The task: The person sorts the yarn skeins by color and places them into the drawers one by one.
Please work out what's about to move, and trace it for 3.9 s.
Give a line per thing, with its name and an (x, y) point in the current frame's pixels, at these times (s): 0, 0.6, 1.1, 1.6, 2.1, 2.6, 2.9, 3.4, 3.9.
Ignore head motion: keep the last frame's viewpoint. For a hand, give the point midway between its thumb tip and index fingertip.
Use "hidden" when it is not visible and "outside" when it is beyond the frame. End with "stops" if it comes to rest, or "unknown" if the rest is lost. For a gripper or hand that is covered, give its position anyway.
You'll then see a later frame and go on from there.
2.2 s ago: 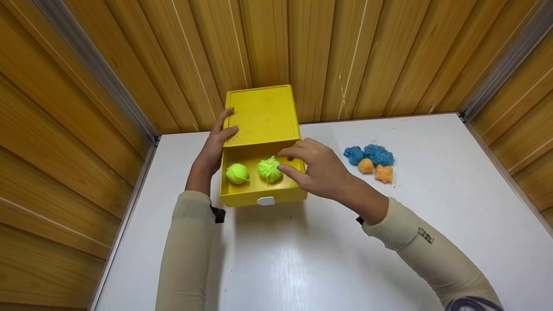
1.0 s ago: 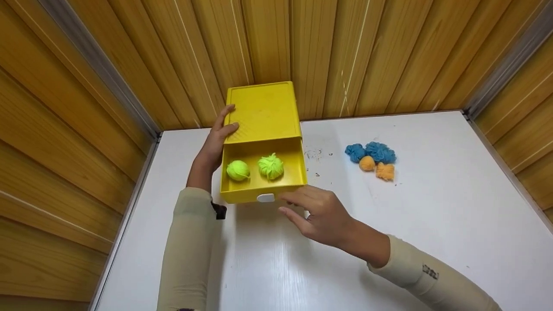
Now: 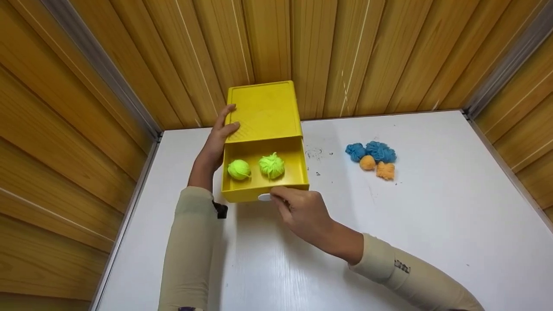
yellow plastic drawer with white handle: (264, 183) (263, 182) (263, 181) (263, 173) (262, 165) (261, 156) (261, 151) stops
right hand: (274, 200) (274, 199) (274, 196) (273, 187) (272, 175) (273, 160) (273, 153) (273, 152) (283, 150)

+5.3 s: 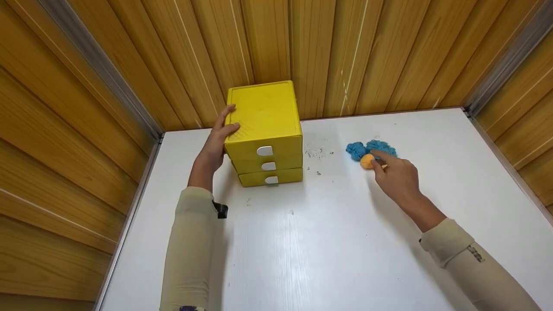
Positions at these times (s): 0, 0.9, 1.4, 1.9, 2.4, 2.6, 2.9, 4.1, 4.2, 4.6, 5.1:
yellow plastic drawer with white handle: (267, 166) (267, 166) (267, 166) (266, 167) (268, 172) (269, 175) (270, 179) (270, 185) stops
right hand: (376, 160) (289, 173) (276, 169) (276, 168) (276, 179) (277, 187) (279, 196) (281, 210) (281, 210) (285, 211) (330, 183)

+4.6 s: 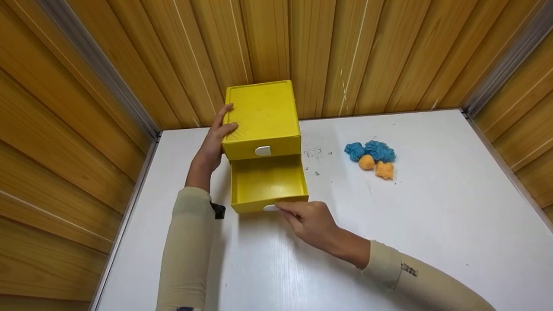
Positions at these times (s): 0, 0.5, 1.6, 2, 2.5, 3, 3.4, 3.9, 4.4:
squarish orange yarn skein: (385, 170) (385, 170) (385, 170) (384, 169) (383, 169) (383, 170) (382, 173) (375, 175) (353, 173)
right hand: (283, 212) (329, 184) (395, 169) (391, 167) (387, 171) (388, 172) (385, 175) (378, 176) (356, 175)

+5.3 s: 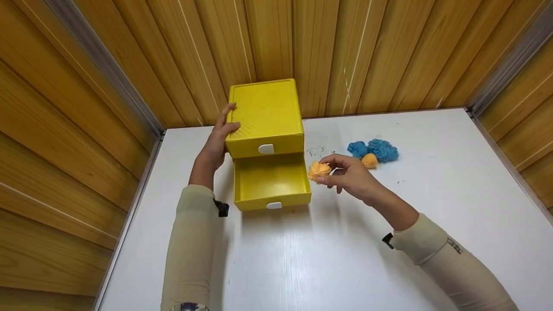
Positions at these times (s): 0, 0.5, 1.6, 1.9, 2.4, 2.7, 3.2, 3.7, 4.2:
squarish orange yarn skein: (320, 171) (295, 169) (263, 179) (262, 185) stops
right hand: (322, 176) (298, 175) (265, 184) (265, 189) (260, 188) (261, 186) (267, 180) (308, 167) (346, 169)

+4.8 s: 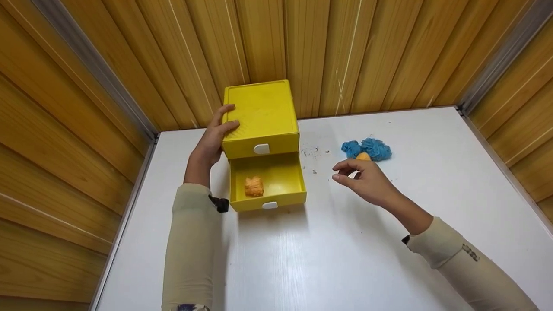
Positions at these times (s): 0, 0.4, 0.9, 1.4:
right hand: (338, 177) (345, 177) (368, 163) (369, 161)

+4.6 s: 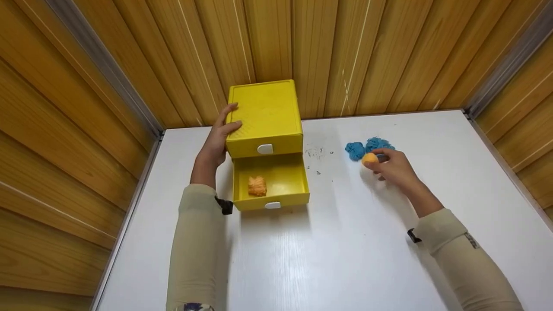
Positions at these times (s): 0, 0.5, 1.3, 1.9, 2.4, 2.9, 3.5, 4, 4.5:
round orange yarn ball: (370, 160) (349, 162) (317, 167) (295, 168) (286, 170) (282, 178) stops
right hand: (371, 160) (351, 164) (318, 170) (295, 171) (287, 174) (282, 182) (281, 183) (282, 181) (293, 177)

